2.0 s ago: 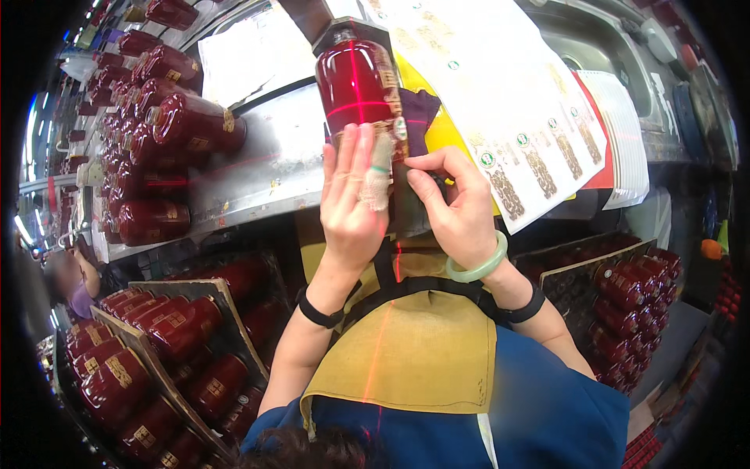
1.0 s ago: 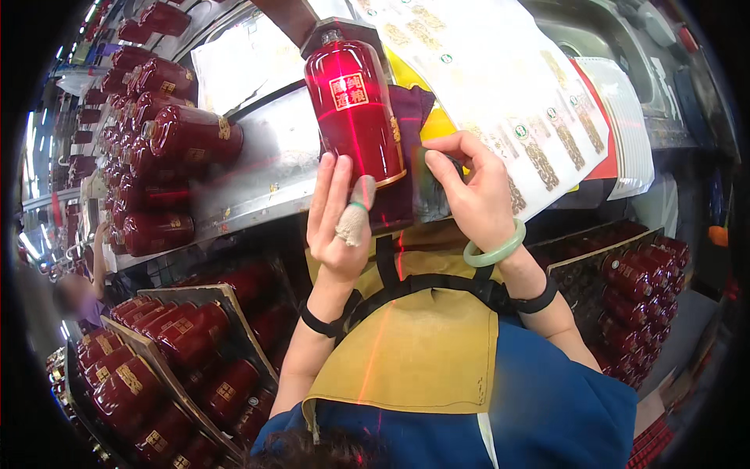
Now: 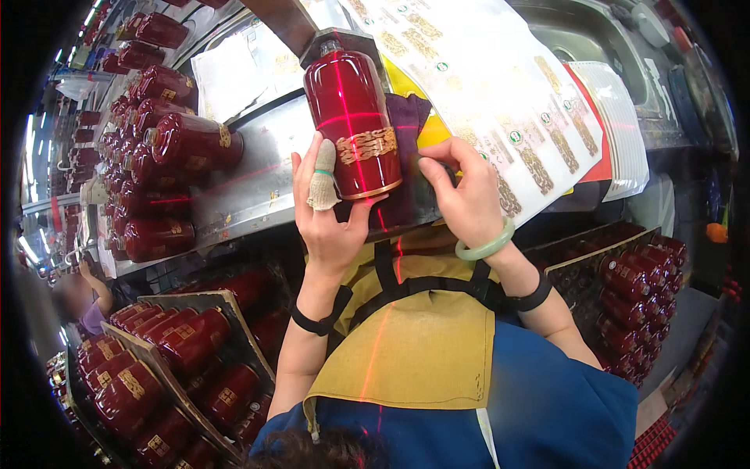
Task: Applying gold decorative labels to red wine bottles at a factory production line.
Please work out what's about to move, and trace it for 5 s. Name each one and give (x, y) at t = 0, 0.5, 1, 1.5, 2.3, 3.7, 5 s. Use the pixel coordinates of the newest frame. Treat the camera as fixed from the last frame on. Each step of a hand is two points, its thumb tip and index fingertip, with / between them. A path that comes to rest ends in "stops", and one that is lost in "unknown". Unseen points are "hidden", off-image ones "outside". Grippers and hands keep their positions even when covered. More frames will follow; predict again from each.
red bottle with gold labels: (352, 121) (359, 119) (450, 227) (581, 293) (601, 332) hidden hidden
red bottle with gold labels: hidden hidden hidden hidden hidden (82, 144) (86, 121)
small dark green scraper: (427, 188) (451, 176) (520, 152) hidden hidden hidden (486, 95)
left hand: (364, 188)/(329, 145) (335, 126)/(295, 102) (444, 224)/(436, 151) (509, 218)/(532, 164) (482, 204)/(505, 168) (102, 148)/(96, 144) unknown
right hand: (426, 163)/(428, 158) (451, 151)/(446, 142) (495, 150)/(504, 142) (601, 304)/(597, 306) (614, 342)/(612, 346) (526, 101)/(534, 99) (442, 97)/(439, 90)

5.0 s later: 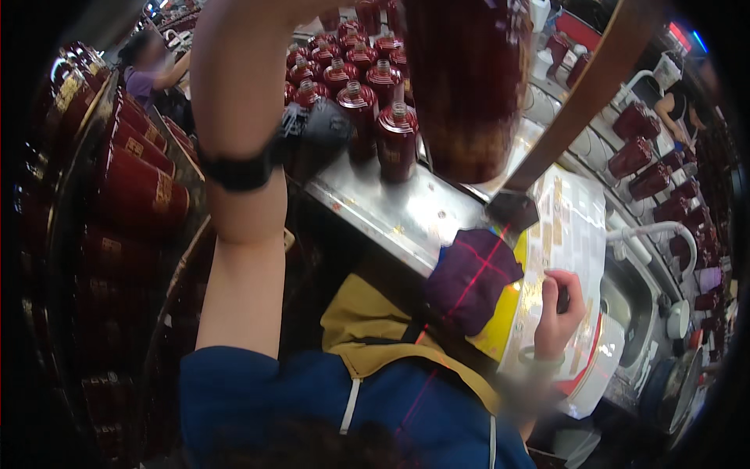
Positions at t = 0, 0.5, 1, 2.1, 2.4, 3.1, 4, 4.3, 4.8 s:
red bottle with gold labels: (466, 88) (485, 309) (498, 259) (495, 250) (502, 254) (485, 244) (493, 248) stops
thin gold label strip: hidden hidden hidden hidden hidden (587, 373) (526, 317) (478, 303) (467, 293)
left hand: outside (528, 248)/(538, 219) (466, 317)/(478, 231) (460, 287)/(488, 238) (472, 293)/(493, 237) (456, 283)/(462, 227) (461, 287)/(469, 232) (459, 288)/(467, 233) (462, 287)/(463, 243)
right hand: (544, 282)/(546, 278) (488, 321)/(493, 278) (510, 235)/(496, 241) (596, 334)/(602, 340) (618, 360)/(618, 365) (608, 351)/(612, 355) (530, 320)/(530, 317) (484, 313)/(487, 313) (474, 298)/(476, 302)

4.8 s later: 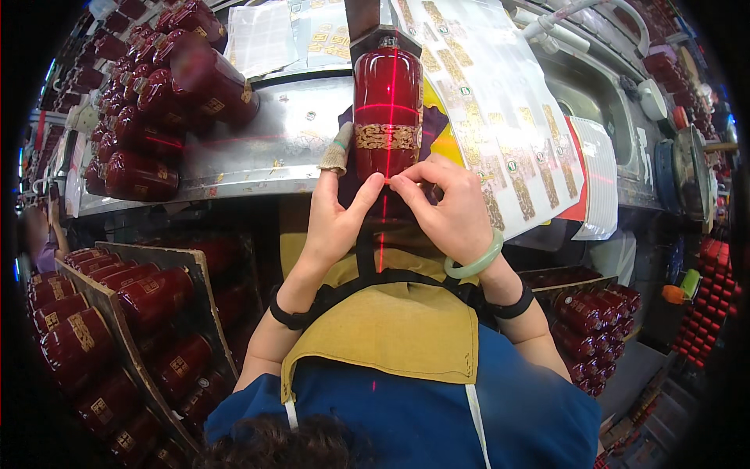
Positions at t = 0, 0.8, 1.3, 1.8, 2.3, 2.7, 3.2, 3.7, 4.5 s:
left hand: (378, 178)/(350, 129) (377, 177)/(348, 131) (379, 177)/(350, 131) (359, 185)/(350, 150) (381, 188)/(386, 177) (377, 177)/(376, 169) (366, 178)/(367, 171) (363, 179)/(365, 173) (367, 177)/(363, 163)
right hand: (396, 182)/(405, 184) (413, 180)/(420, 181) (411, 180)/(419, 182) (410, 179)/(422, 182) (408, 179)/(421, 184) (408, 179)/(421, 185) (415, 183)/(427, 186) stops

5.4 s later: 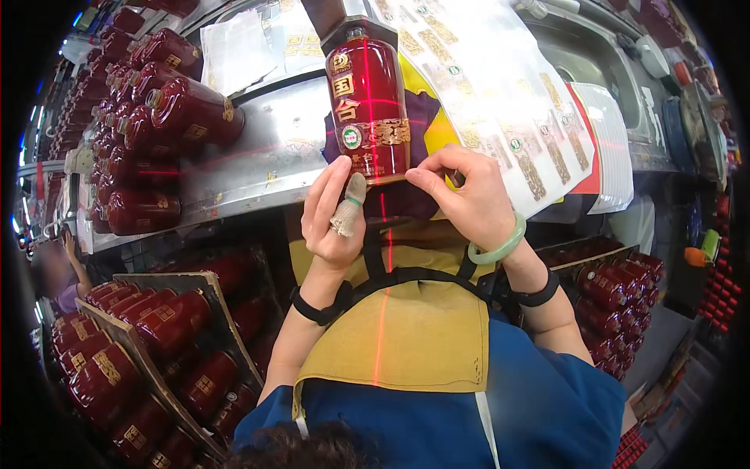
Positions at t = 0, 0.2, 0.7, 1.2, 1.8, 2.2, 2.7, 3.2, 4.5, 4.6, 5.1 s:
left hand: (358, 179)/(350, 164) (364, 181)/(358, 166) (361, 178)/(353, 166) (372, 177)/(369, 163) (378, 174)/(376, 164) (358, 179)/(350, 162) (376, 177)/(373, 163) (367, 181)/(364, 169) (358, 180)/(354, 166) stops
right hand: (411, 176)/(424, 176) (411, 175)/(424, 174) (412, 175)/(423, 175) (408, 175)/(421, 175) (403, 175)/(416, 175) (406, 177)/(419, 176) (405, 173)/(418, 173) (408, 175)/(421, 174) (394, 167)/(411, 163) (391, 168)/(411, 164) (388, 167)/(411, 160)

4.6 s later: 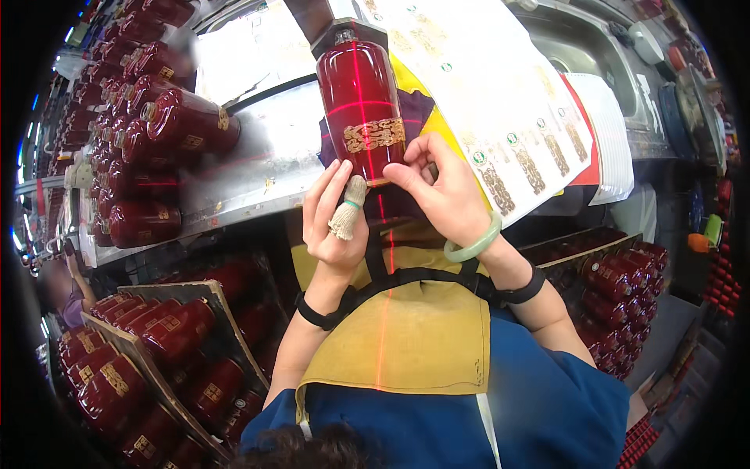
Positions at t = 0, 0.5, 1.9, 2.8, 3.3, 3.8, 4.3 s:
left hand: (356, 183)/(350, 168) (357, 182)/(352, 169) (363, 190)/(363, 172) (364, 194)/(351, 169) (374, 195)/(361, 165) (372, 172)/(375, 132) (370, 173)/(366, 138)
right hand: (387, 168)/(407, 163) (384, 168)/(408, 160) (392, 163)/(403, 163) (385, 178)/(405, 163) (433, 151)/(426, 137) (392, 179)/(392, 171) (403, 172)/(405, 167)

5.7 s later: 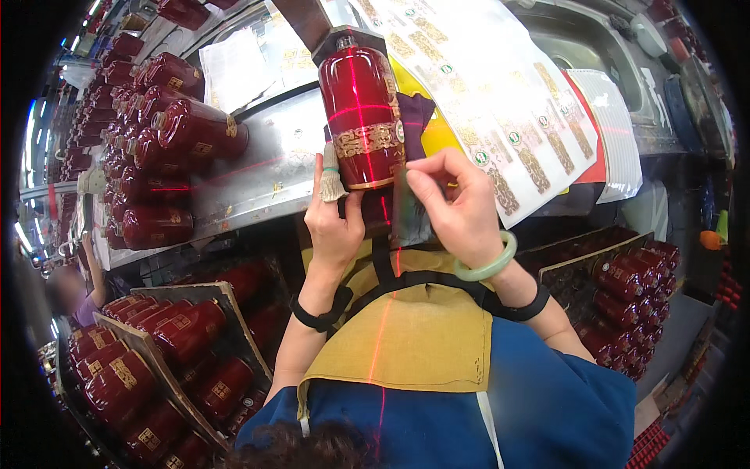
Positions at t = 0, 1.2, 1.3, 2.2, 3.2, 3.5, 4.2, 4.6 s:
red bottle with gold labels: (362, 115) (561, 257) (578, 277) (598, 310) hidden hidden hidden hidden
small dark green scraper: (410, 209) hidden hidden hidden hidden hidden hidden (456, 162)
left hand: (361, 190)/(333, 156) (510, 278)/(551, 189) (524, 283)/(561, 184) (477, 202)/(503, 169) (331, 124)/(323, 88) (168, 22)/(162, 12) (98, 227)/(98, 224) (96, 202)/(98, 204)
right hand: (413, 177)/(417, 175) (573, 251)/(579, 246) (599, 280)/(597, 278) (610, 319)/(609, 323) (450, 144)/(440, 62) (380, 125)/(348, 88) (393, 133)/(378, 117) (420, 149)/(411, 134)

